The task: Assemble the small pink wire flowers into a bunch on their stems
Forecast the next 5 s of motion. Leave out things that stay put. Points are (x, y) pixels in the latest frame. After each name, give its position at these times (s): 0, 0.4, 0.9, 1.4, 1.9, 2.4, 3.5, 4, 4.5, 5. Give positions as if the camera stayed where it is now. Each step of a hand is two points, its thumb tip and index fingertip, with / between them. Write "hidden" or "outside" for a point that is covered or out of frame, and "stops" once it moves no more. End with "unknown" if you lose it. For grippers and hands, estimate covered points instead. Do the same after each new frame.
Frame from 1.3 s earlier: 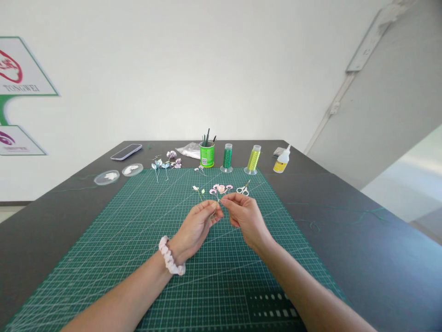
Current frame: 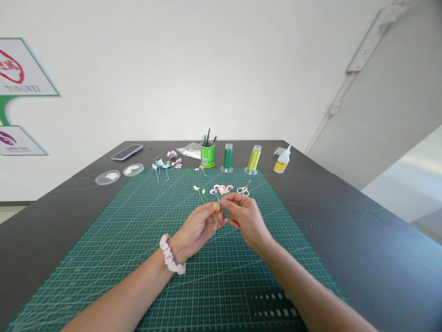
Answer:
left hand: (223, 204)/(220, 216) (221, 204)/(219, 217) (220, 204)/(216, 214) (221, 203)/(216, 214) (221, 204)/(218, 215) (221, 205)/(218, 213) (222, 210)/(214, 217) (214, 203)/(218, 207) stops

